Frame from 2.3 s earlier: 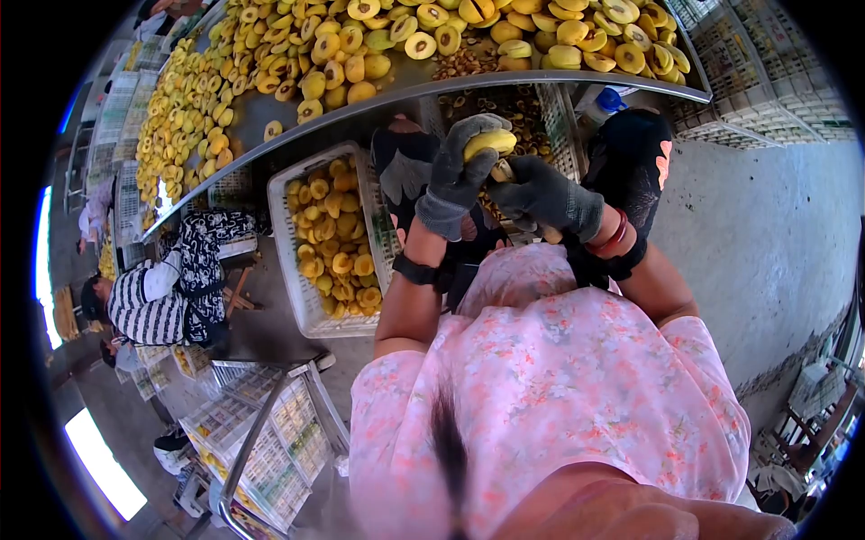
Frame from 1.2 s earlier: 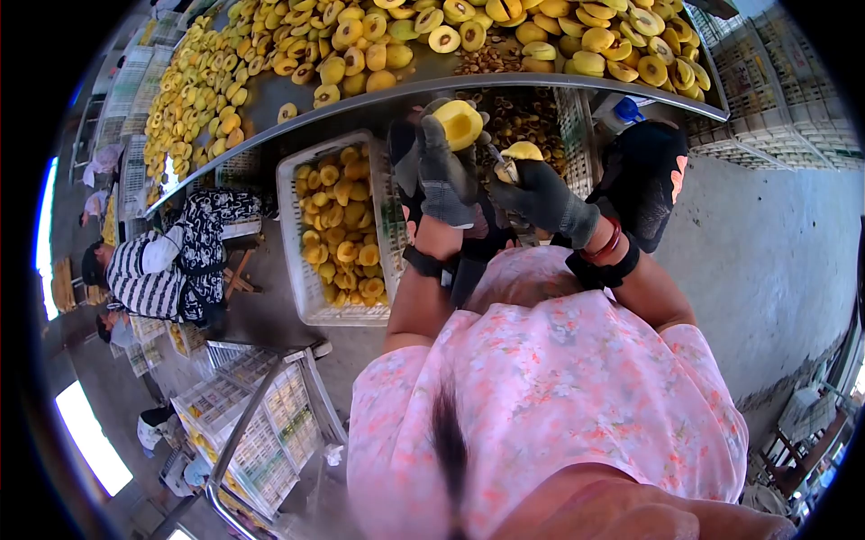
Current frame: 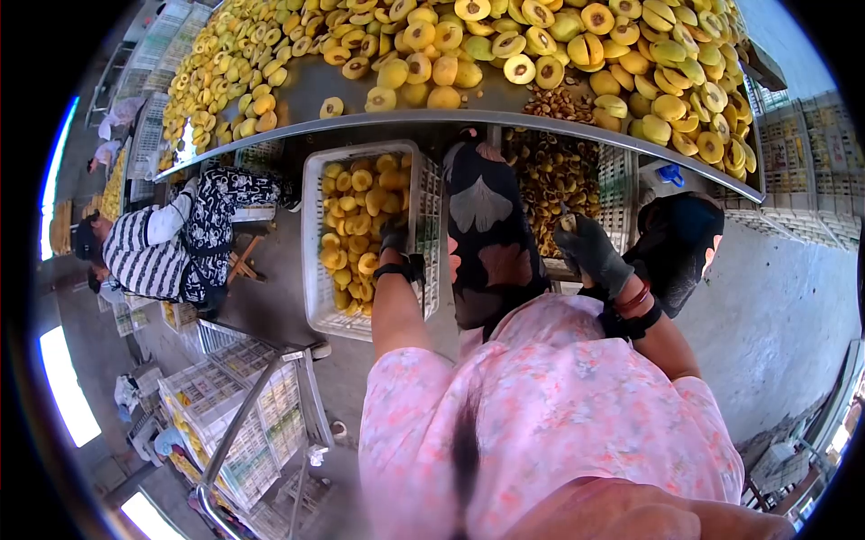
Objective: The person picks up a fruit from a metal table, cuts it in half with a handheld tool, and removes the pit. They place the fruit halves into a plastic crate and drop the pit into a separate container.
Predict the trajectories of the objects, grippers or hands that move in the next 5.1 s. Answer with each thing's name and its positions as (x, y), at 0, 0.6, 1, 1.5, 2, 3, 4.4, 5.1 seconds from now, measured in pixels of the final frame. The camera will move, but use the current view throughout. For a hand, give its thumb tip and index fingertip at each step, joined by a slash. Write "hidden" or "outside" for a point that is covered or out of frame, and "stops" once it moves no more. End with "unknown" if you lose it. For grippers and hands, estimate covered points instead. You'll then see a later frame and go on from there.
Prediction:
wooden-handled pitting knife: (568, 223) (647, 213) (794, 459) (741, 513) (626, 233) (615, 237) (605, 269) (579, 234)
yellow peach half: (445, 70) (445, 59) (496, 79) (555, 152) (594, 200) (628, 223) (603, 229) (378, 211)
left hand: (405, 219)/(394, 213) (464, 86)/(442, 51) (504, 84)/(484, 59) (555, 145)/(557, 125) (601, 211)/(578, 168) (631, 237)/(622, 192) (601, 221)/(607, 206) (390, 217)/(374, 214)
right hand: (560, 235)/(564, 245) (667, 205)/(653, 195) (833, 365)/(821, 350) (809, 431)/(795, 422) (609, 252)/(617, 241) (602, 255)/(596, 242) (592, 280)/(595, 284) (567, 247)/(572, 256)

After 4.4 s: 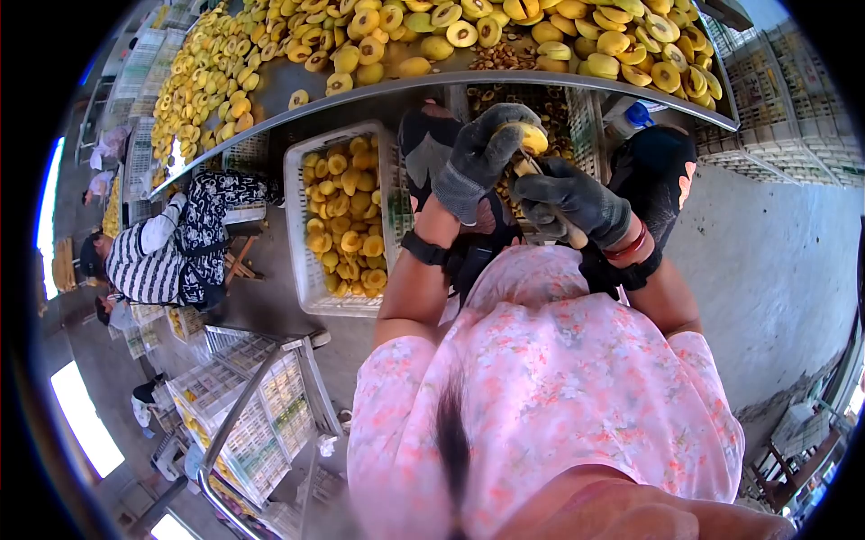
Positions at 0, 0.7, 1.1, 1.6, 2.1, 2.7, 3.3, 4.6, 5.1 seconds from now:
wooden-handled pitting knife: (532, 175) (520, 161) (524, 164) (524, 154) (528, 137) (546, 132) (543, 145) (532, 171) (534, 164)
yellow peach half: (524, 138) (351, 188) hidden hidden hidden hidden hidden hidden hidden
yellow peach half: (412, 67) (412, 67) (412, 67) (416, 60) (458, 67) (522, 107) (531, 113) (333, 157) hidden
left hand: (518, 129)/(529, 119) (362, 191)/(348, 191) (379, 213)/(370, 212) (434, 64)/(410, 56) (431, 57)/(457, 51) (499, 99)/(515, 82) (531, 124)/(529, 94) (339, 148)/(332, 160) (461, 33)/(433, 27)
right hand: (520, 188)/(525, 193) (510, 175)/(516, 184) (515, 177)/(521, 184) (516, 170)/(519, 179) (519, 154)/(523, 165) (529, 144)/(524, 141) (531, 161)/(530, 171) (528, 184)/(535, 186) (532, 189)/(534, 184)

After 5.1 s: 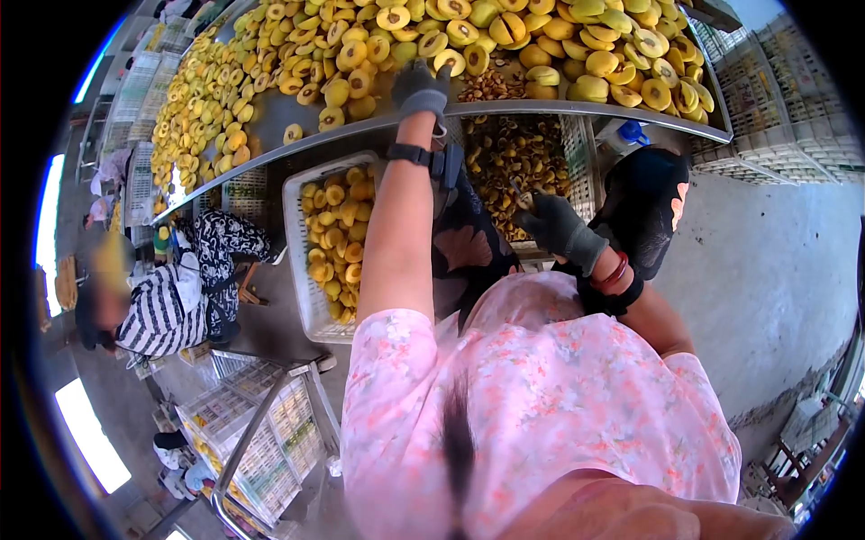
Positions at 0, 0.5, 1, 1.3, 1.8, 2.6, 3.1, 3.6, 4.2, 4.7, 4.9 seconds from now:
wooden-handled pitting knife: (524, 201) (524, 198) (537, 173) (545, 178) (540, 185) (521, 193) (518, 201) (526, 226) (520, 207) (532, 185) (523, 185)
yellow peach half: (449, 62) (465, 62) (496, 120) (516, 147) (520, 160) (513, 167) (513, 171) (531, 198) (446, 170) (314, 222) hidden
left hand: (448, 65)/(419, 59) (467, 76)/(446, 56) (513, 129)/(489, 105) (500, 145)/(507, 120) (522, 187)/(509, 136) (483, 142)/(521, 146) (486, 144)/(517, 147) (529, 181)/(542, 185) (405, 126)/(461, 147) (317, 210)/(305, 214) (413, 117)/(394, 103)
right hand: (522, 227)/(524, 221) (520, 217)/(527, 217) (525, 191)/(525, 196) (528, 188)/(524, 187) (526, 200)/(516, 198) (510, 214)/(507, 216) (505, 219)/(501, 220) (515, 240)/(517, 243) (514, 222)/(523, 204) (523, 192)/(534, 188) (516, 199)/(529, 201)

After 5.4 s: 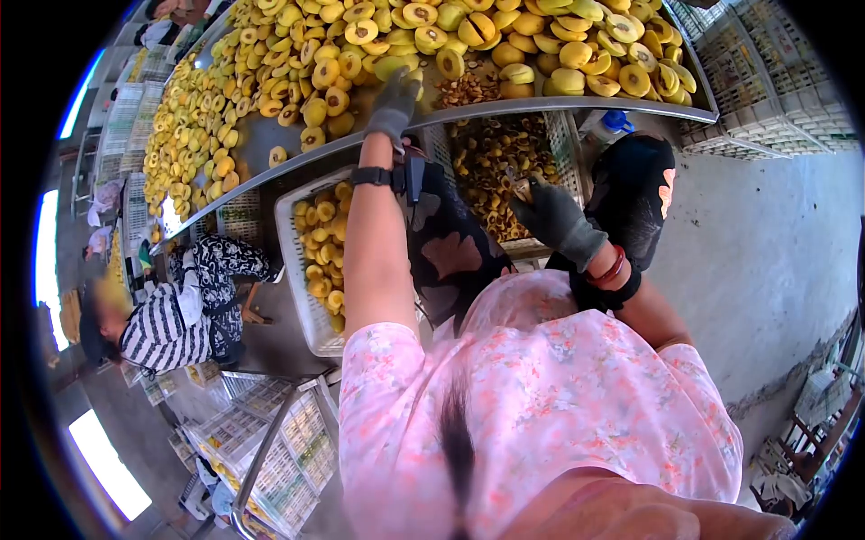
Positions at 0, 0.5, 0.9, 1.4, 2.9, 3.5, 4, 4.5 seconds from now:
wooden-handled pitting knife: (522, 190) (505, 183) (508, 192) (511, 153) (504, 189) (503, 205) (504, 212) (504, 194)
greenish-yellow peach half: (414, 85) (458, 155) (478, 188) (451, 168) (476, 185) (486, 186) (409, 197) (317, 242)
left hand: (418, 81)/(409, 70) (420, 138)/(451, 121) (442, 163)/(475, 143) (427, 150)/(444, 129) (481, 176)/(470, 145) (482, 179)/(482, 152) (390, 176)/(408, 161) (329, 232)/(312, 230)
right hand: (512, 202)/(524, 198) (494, 201)/(509, 193) (496, 211)/(503, 186) (496, 172)/(499, 161) (494, 209)/(488, 199) (493, 228)/(491, 228) (494, 229)/(497, 233) (496, 213)/(501, 217)

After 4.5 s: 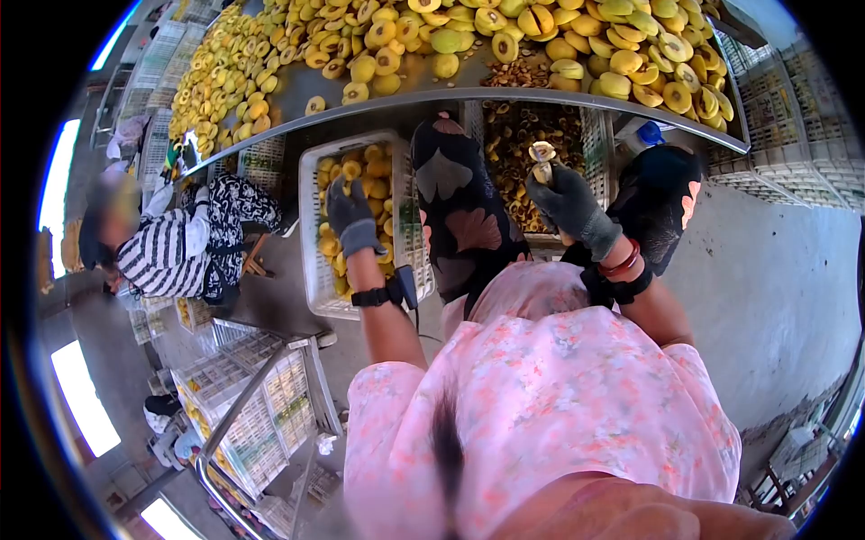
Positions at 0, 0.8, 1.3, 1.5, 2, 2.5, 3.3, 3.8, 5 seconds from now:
wooden-handled pitting knife: (543, 171) (566, 160) (563, 136) (564, 145) (557, 163) (564, 193) (554, 181) (557, 163) (556, 148)
yellow peach half: (504, 47) (517, 37) (541, 109) (549, 120) (548, 132) (555, 148) (346, 195) hidden hidden
greenish-yellow peach half: (445, 65) (445, 65) (445, 65) (445, 65) (445, 65) (445, 65) (445, 65) (445, 65) (524, 125)
left hand: (357, 182)/(340, 178) (522, 46)/(492, 32) (538, 106)/(532, 89) (546, 120)/(540, 101) (545, 126)/(541, 114) (554, 140)/(552, 126) (354, 191)/(338, 191) (395, 97)/(376, 91) (504, 120)/(525, 95)
right hand: (532, 187)/(536, 193) (556, 169)/(559, 174) (550, 148)/(559, 139) (551, 158)/(558, 149) (547, 181)/(545, 176) (544, 198)/(545, 204) (543, 195)/(547, 201) (537, 170)/(549, 173) (541, 160)/(560, 150)

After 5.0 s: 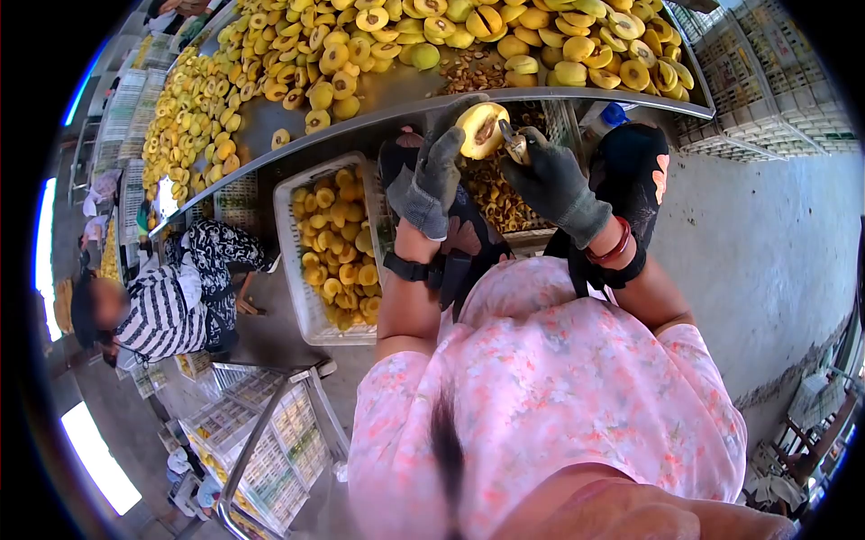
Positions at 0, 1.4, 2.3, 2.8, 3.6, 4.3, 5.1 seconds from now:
wooden-handled pitting knife: (516, 147) (509, 175) (502, 180) (503, 208) (512, 181) (496, 186) (503, 182)
greenish-yellow peach half: (481, 130) (500, 148) (499, 154) (504, 173) (320, 245) hidden hidden
yellow peach half: (346, 107) (346, 107) (346, 107) (346, 107) (346, 107) (346, 107) (359, 74)
left hand: (460, 129)/(478, 100) (470, 146)/(502, 131) (469, 141)/(500, 139) (483, 157)/(510, 160) (318, 241)/(314, 236) (334, 221)/(322, 222) (404, 77)/(373, 69)
right hand: (504, 162)/(520, 148) (498, 196)/(494, 184) (495, 198)/(498, 194) (495, 224)/(493, 223) (502, 191)/(508, 198) (489, 197)/(495, 207) (496, 196)/(503, 196)

